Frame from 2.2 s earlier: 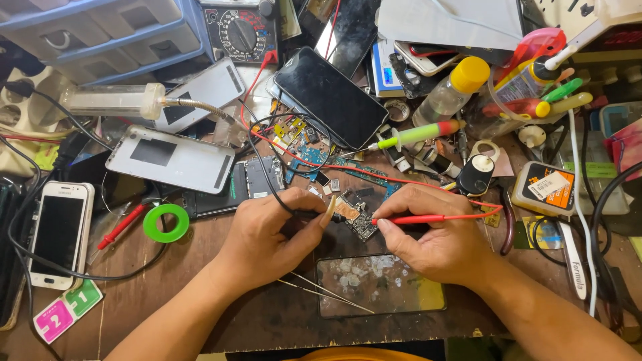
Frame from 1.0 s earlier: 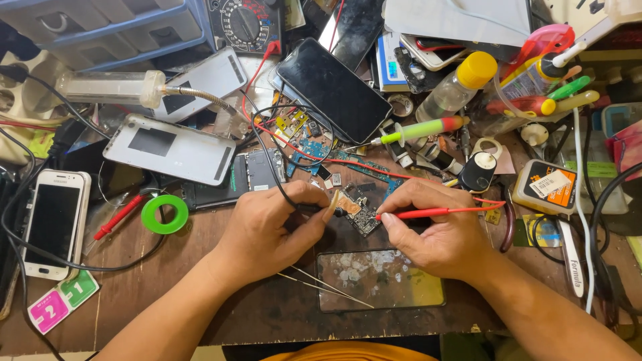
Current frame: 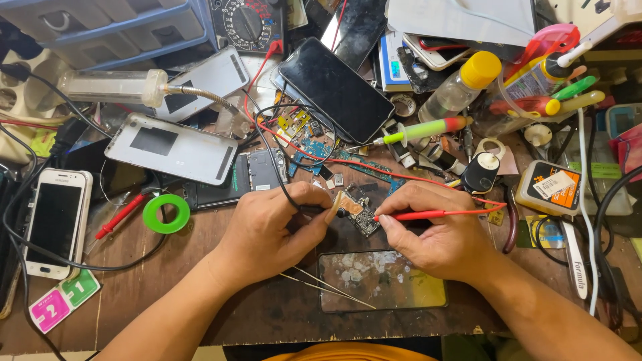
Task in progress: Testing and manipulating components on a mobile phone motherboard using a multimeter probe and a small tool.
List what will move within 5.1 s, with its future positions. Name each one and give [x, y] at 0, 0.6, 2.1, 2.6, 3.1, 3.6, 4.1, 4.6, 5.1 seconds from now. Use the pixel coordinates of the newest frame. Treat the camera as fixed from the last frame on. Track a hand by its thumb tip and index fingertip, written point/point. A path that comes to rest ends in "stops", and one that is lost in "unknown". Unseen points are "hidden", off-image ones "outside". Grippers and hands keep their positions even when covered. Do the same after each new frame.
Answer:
right hand: [382, 216]/[378, 217] [379, 217]/[373, 217] [379, 216]/[376, 217] [377, 219]/[372, 217] [378, 219]/[373, 217] [377, 218]/[373, 219] [382, 213]/[378, 214] [390, 203]/[390, 208] [388, 205]/[386, 210]

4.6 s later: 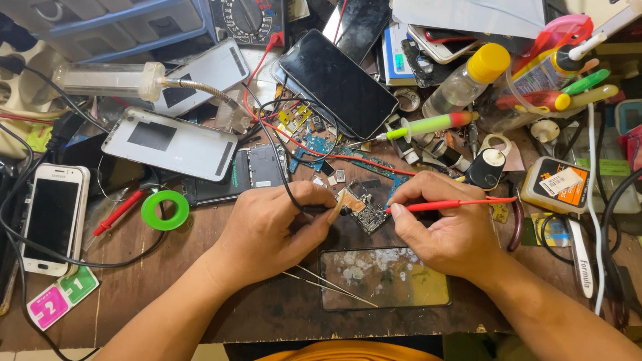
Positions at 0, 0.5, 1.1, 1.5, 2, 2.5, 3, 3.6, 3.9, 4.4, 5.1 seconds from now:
small beige stick tool: [338, 205] [338, 205] [339, 205] [352, 212] stops
left hand: [332, 212]/[336, 204] [332, 212]/[336, 203] [332, 212]/[336, 204] [341, 221]/[345, 215] [342, 218]/[344, 211] stops
right hand: [392, 201]/[392, 205] [390, 203]/[389, 207] [384, 206]/[381, 208] stops

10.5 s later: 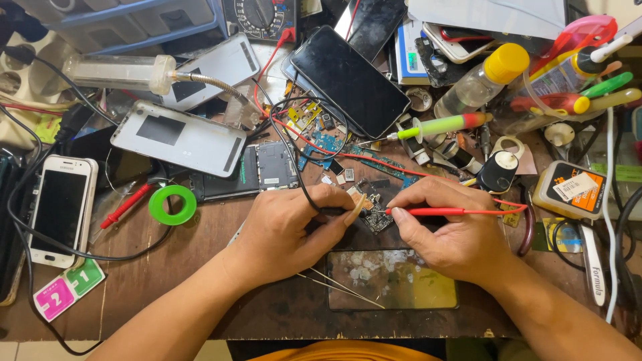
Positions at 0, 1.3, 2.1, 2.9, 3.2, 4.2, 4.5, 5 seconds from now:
right hand: [395, 210]/[395, 209] [391, 217]/[395, 216] stops

